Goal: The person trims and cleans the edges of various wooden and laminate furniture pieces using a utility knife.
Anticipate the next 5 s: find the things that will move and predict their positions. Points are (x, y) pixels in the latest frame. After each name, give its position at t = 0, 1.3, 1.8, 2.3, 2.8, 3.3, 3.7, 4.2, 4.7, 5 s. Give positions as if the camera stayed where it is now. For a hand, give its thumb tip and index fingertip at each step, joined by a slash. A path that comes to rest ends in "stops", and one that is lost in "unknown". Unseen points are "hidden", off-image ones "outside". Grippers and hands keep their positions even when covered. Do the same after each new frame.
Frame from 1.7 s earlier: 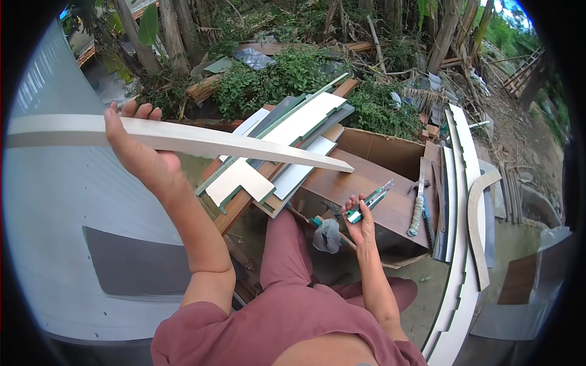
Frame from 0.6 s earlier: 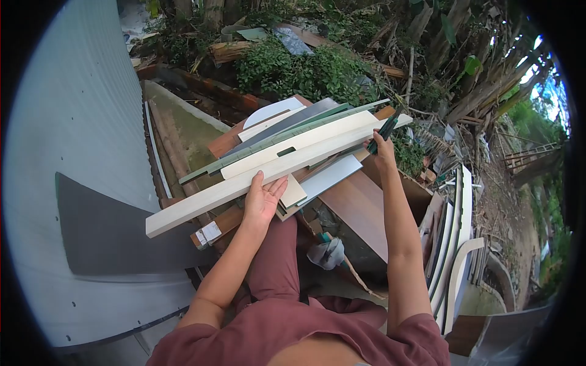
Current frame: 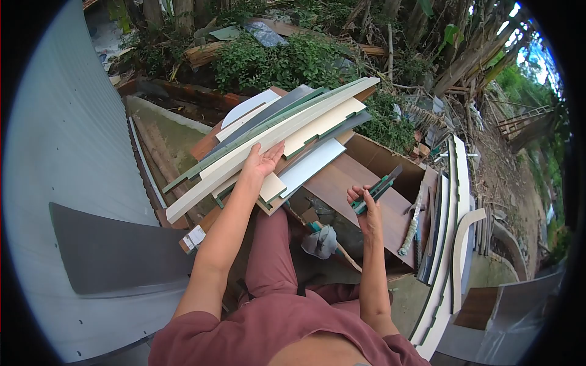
long white wooden strip: (266, 141) (427, 213) stops
green and black utility knife: (375, 191) (391, 307) (393, 311) (393, 308) (393, 310) (391, 309) (384, 300) (380, 256) (426, 254) (412, 259)
curved L-shaped wooden piece: (461, 233) (461, 233) (461, 233) (461, 233) (457, 254) (448, 206) (367, 188) (376, 219) (347, 218) (349, 222)
left hand: (256, 142)/(273, 143) (427, 259)/(429, 251) (430, 255)/(439, 244) (434, 260)/(443, 243) (451, 293)/(464, 282) (495, 181)/(493, 184) (408, 132)/(409, 135) (399, 231)/(379, 192) (340, 238)/(329, 204) (344, 240)/(330, 206)
right hand: (367, 192)/(365, 187) (385, 307)/(384, 300) (388, 311)/(389, 303) (389, 309)/(389, 301) (389, 310)/(390, 302) (387, 309)/(388, 301) (378, 300)/(378, 292) (377, 272)/(386, 247) (422, 283)/(428, 238) (404, 286)/(419, 244)

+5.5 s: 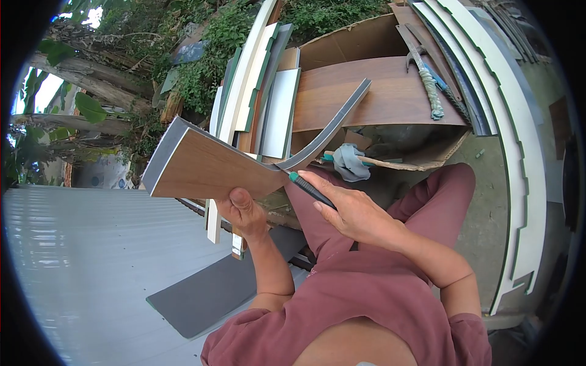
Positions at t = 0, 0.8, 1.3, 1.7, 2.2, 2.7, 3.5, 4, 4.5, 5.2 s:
green and black utility knife: (306, 186) (352, 119) (389, 90) (391, 91) (420, 55) (276, 5) (366, 11) (393, 35) (381, 85) (368, 83)
curved L-shaped wooden piece: (249, 178) (252, 123) (263, 62) (267, 53) (302, 10) outside (310, 12) (284, 12) (263, 23) (250, 34)
left hand: (229, 196)/(218, 164) (206, 75)/(219, 66) outside outside outside (331, 5)/outside (266, 19)/(253, 12) (212, 54)/(207, 42) (191, 78)/(196, 61) (183, 94)/(186, 78)
right hand: (318, 209)/(305, 170) (371, 133)/(351, 109) (393, 104)/(388, 82) (394, 103)/(392, 83) (423, 68)/(426, 52) (335, 87)/outside (382, 56)/outside (402, 50)/(395, 31) (386, 80)/(379, 73) (371, 83)/(368, 73)

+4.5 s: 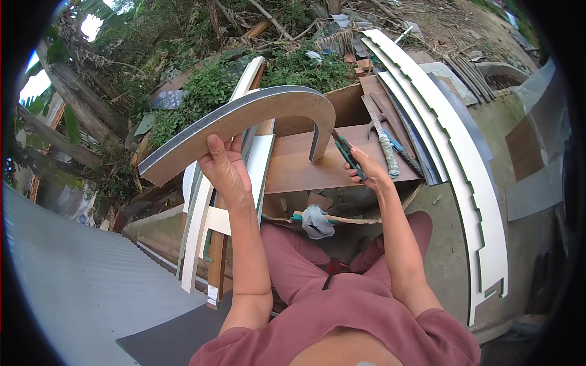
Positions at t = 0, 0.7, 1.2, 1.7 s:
green and black utility knife: (347, 154) (336, 152) (331, 149) (320, 188)
curved L-shaped wooden piece: (270, 103) (256, 109) (248, 112) (251, 131)
left hand: (211, 139)/(210, 123) (196, 150)/(194, 134) (190, 159)/(190, 142) (230, 136)/(227, 122)
right hand: (352, 149)/(345, 143) (339, 153)/(336, 143) (334, 156)/(332, 147) (325, 197)/(323, 186)

